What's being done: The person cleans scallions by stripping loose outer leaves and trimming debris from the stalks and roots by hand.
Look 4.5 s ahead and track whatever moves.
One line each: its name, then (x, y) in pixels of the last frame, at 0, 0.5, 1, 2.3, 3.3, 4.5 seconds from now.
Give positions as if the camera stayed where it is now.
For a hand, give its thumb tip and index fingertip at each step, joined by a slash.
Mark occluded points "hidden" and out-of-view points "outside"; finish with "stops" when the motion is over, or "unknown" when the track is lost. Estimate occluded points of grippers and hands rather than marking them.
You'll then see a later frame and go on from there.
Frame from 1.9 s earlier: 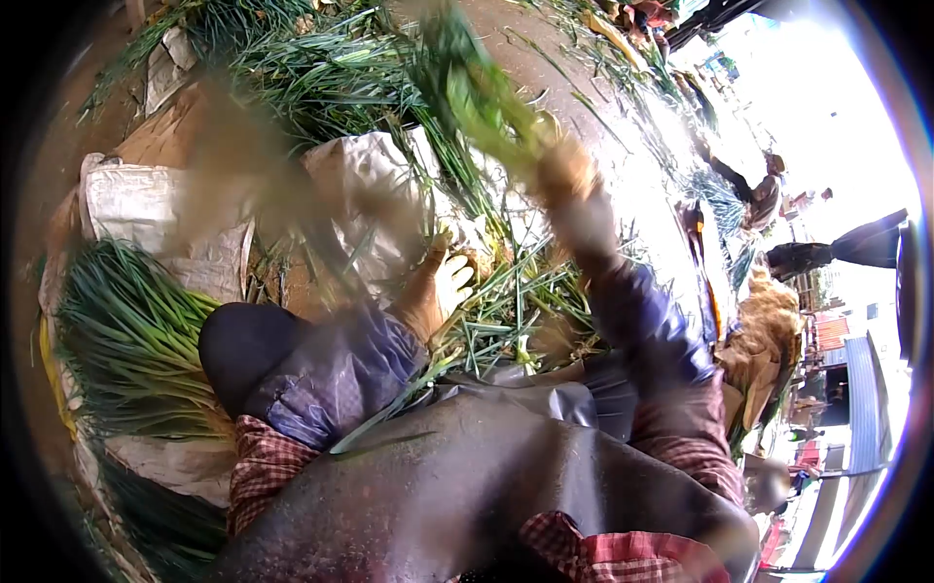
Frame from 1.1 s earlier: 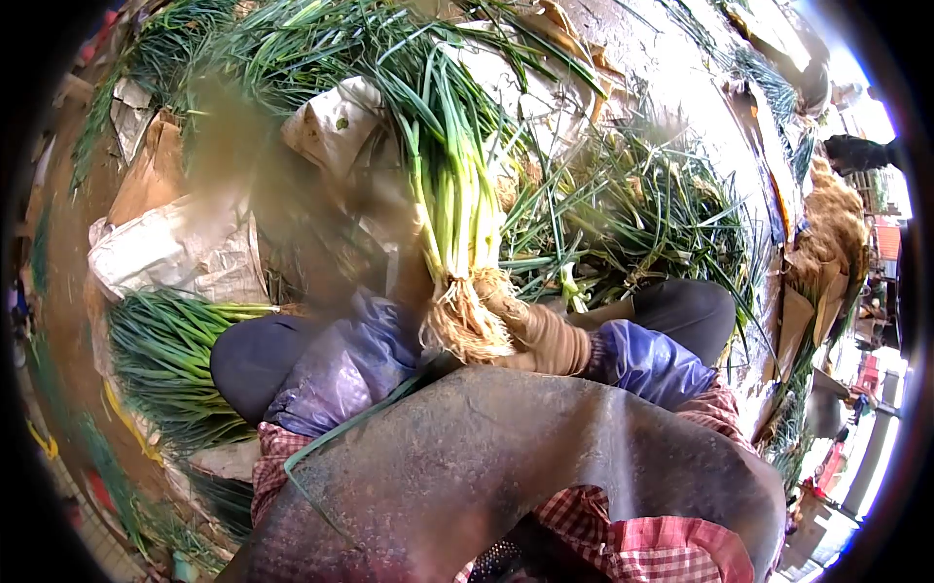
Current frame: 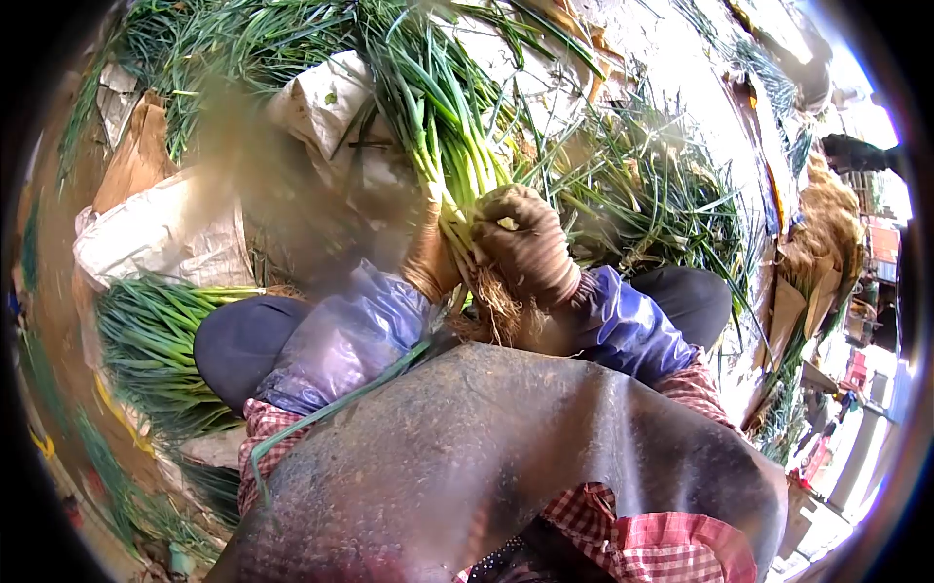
large bunch of scallions: (450, 157) (449, 165) (461, 160) (428, 127) (579, 158) (741, 77)
left hand: (430, 185)/(488, 189) (427, 195)/(446, 188) (464, 205)/(482, 202) (487, 181)/(497, 164) (446, 143)/(440, 122) (447, 220)/(448, 194)
right hand: (477, 232)/(481, 218) (589, 239)/(584, 219) (507, 240)/(505, 241) (488, 286)/(481, 255) (704, 275)/(712, 224) unknown

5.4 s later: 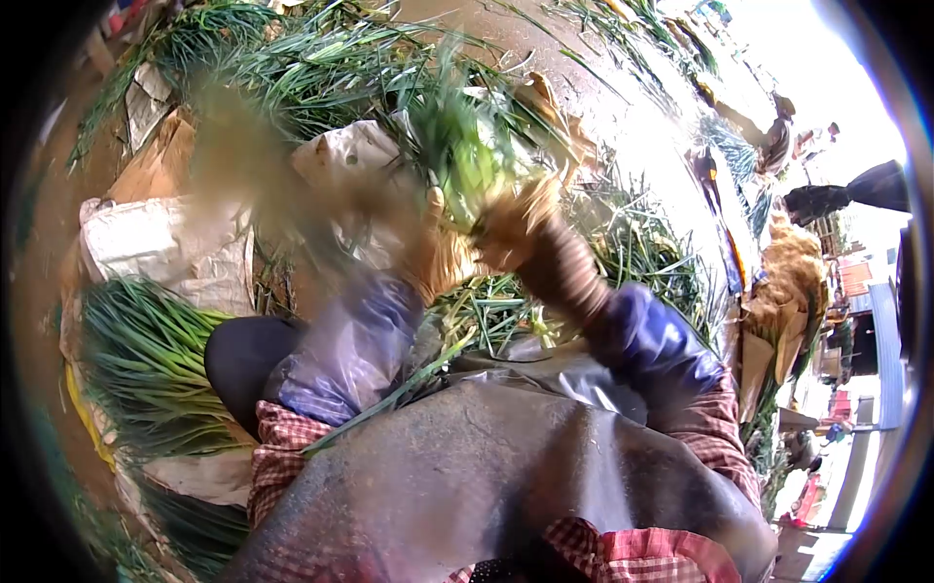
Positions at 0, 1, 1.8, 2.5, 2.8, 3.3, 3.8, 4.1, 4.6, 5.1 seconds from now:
large bunch of scallions: (470, 163) (480, 230) (483, 213) (469, 226) (476, 223) (462, 220) (470, 218) (470, 240) (477, 288) (429, 308)
left hand: (430, 195)/(484, 213) (466, 277)/(475, 283) (462, 261)/(476, 264) (463, 269)/(484, 273) (464, 265)/(483, 272) (462, 266)/(473, 270) (451, 286)/(461, 270) (441, 329)/(444, 311) (414, 424)/(409, 381) (371, 459)/(365, 412)
right hand: (503, 243)/(491, 207) (481, 273)/(477, 292) (473, 289)/(503, 232) (480, 337)/(482, 333) (488, 325)/(481, 319) (499, 287)/(493, 285) (532, 263)/(528, 265) (538, 243)/(528, 252) (514, 269)/(523, 240) (584, 250)/(576, 237)

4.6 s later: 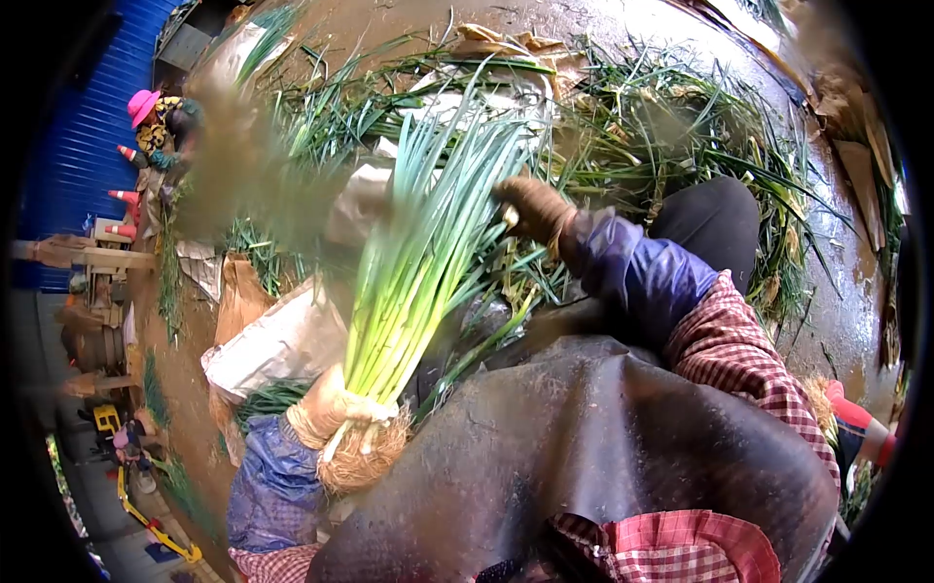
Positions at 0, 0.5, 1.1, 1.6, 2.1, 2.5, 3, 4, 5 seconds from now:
large bunch of scallions: (412, 284) (384, 317) (403, 320) (396, 353) (420, 376) (403, 385) (393, 391) (381, 381) (372, 366)
left hand: (385, 412)/(398, 378) (369, 444)/(376, 411) (378, 477)/(381, 431) (374, 468)/(370, 420) (349, 483)/(345, 454) (304, 510)/(297, 478) (282, 501)/(279, 470) (274, 511)/(261, 486) (295, 513)/(277, 494)
right hand: (500, 225)/(491, 196) (535, 172)/(527, 163) (542, 180)/(523, 172) (479, 238)/(460, 226) (453, 320)/(470, 305) (628, 140)/(629, 136) (476, 295)/(463, 284) (557, 206)/(547, 200) (553, 186)/(553, 185)

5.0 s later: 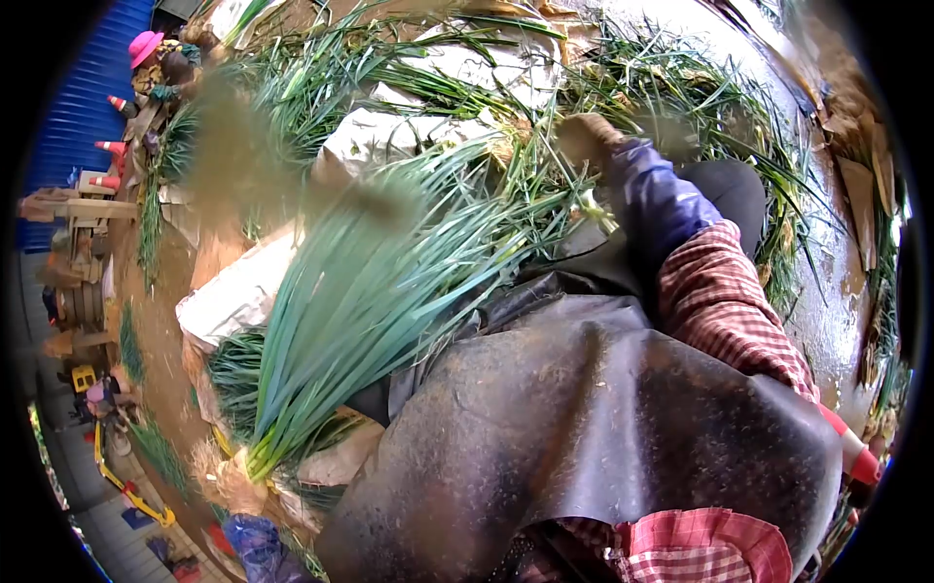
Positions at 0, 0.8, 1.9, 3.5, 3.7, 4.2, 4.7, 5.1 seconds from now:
large bunch of scallions: (350, 313) (343, 319) (239, 328) (303, 388) (285, 376) stops
small bunch of scallions: (467, 96) (467, 96) (467, 96) (467, 96) (467, 96) (467, 96) (447, 94) (450, 89)
left hand: (262, 470)/(244, 449) (271, 480)/(250, 462) (170, 474)/(151, 456) (330, 383)/(332, 388) (326, 395)/(326, 390) (239, 326)/(211, 323) (374, 168)/(342, 188) (367, 155)/(364, 165)
right hand: (556, 141)/(556, 140) (533, 128)/(528, 121) (486, 147)/(485, 147) (553, 207)/(551, 212) (550, 193)/(549, 194) (498, 139)/(495, 132) (487, 117)/(494, 98) (479, 108)/(479, 109)

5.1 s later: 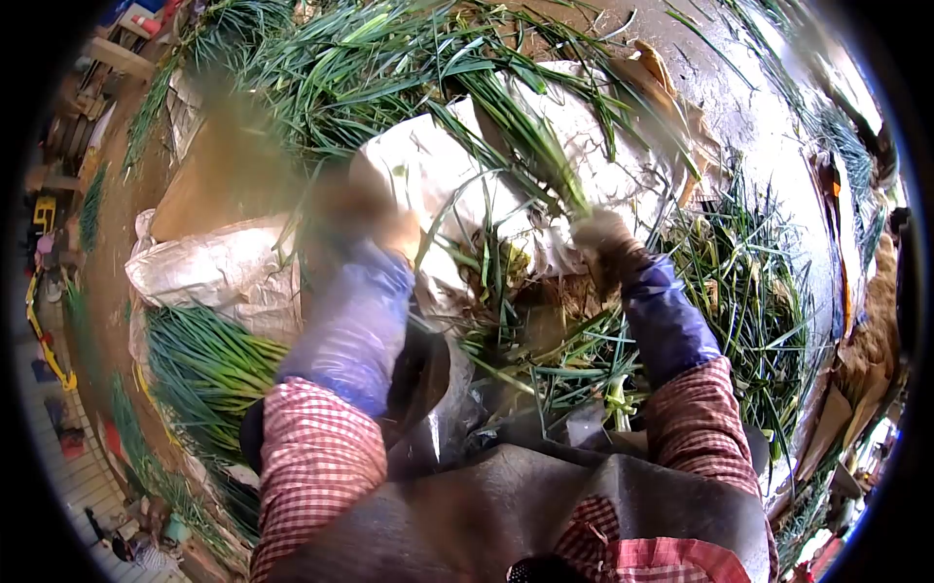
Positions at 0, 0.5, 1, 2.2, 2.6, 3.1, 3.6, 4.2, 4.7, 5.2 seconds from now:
white and brown paper sack: (474, 182) (541, 101) outside (506, 147) (634, 62) (667, 86) (650, 133) stops
small bunch of scallions: (552, 163) (762, 172) (737, 209) (597, 319) (546, 276) (546, 276) (546, 276) hidden hidden hidden
few thin scallions: hidden hidden hidden hidden hidden hidden hidden hidden (546, 249) (501, 320)
left hand: (413, 200)/(402, 208) (539, 31)/(519, 40) (621, 70)/(595, 30) (630, 303)/(632, 292) (579, 410)/(584, 358) (538, 485)/(546, 449) (543, 486)/(560, 451) (540, 481)/(552, 453) (505, 391)/(515, 375) (509, 382)/(519, 381)
right hand: (577, 224)/(575, 221) (755, 246)/(756, 233) (727, 256)/(728, 247) (626, 262)/(604, 238) (835, 118)/(827, 108) (606, 135)/(608, 114) (586, 369)/(579, 353) (719, 363)/(712, 347) (570, 251)/(579, 255) (527, 359)/(522, 352)

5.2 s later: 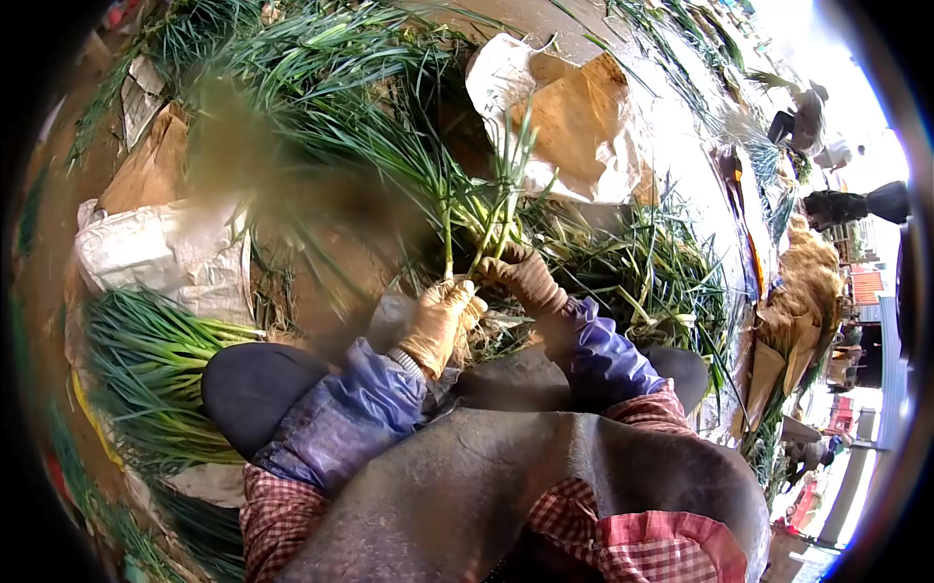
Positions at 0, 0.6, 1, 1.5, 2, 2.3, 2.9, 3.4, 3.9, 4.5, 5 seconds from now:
few thin scallions: (460, 233) (461, 237) (460, 236) (472, 233) (454, 230) (452, 232) (471, 243) (471, 243) (439, 238) (444, 237) (432, 226)
left hand: (470, 286)/(477, 287) (469, 279)/(478, 275) (471, 286)/(469, 275) (461, 294)/(460, 283) (455, 287)/(445, 265) (437, 277)/(447, 277) (476, 295)/(469, 286) (484, 299)/(498, 299) (454, 275)/(471, 275) (476, 288)/(482, 280) (467, 294)/(459, 285)
right hand: (484, 261)/(477, 261) (551, 255)/(549, 256) (495, 254)/(489, 239) (497, 225)/(497, 227) (480, 262)/(480, 260) (476, 372)/(464, 369) (481, 225)/(484, 228) (483, 236)/(479, 226) (552, 226)/(550, 226) (484, 239)/(474, 220) (507, 198)/(507, 202)

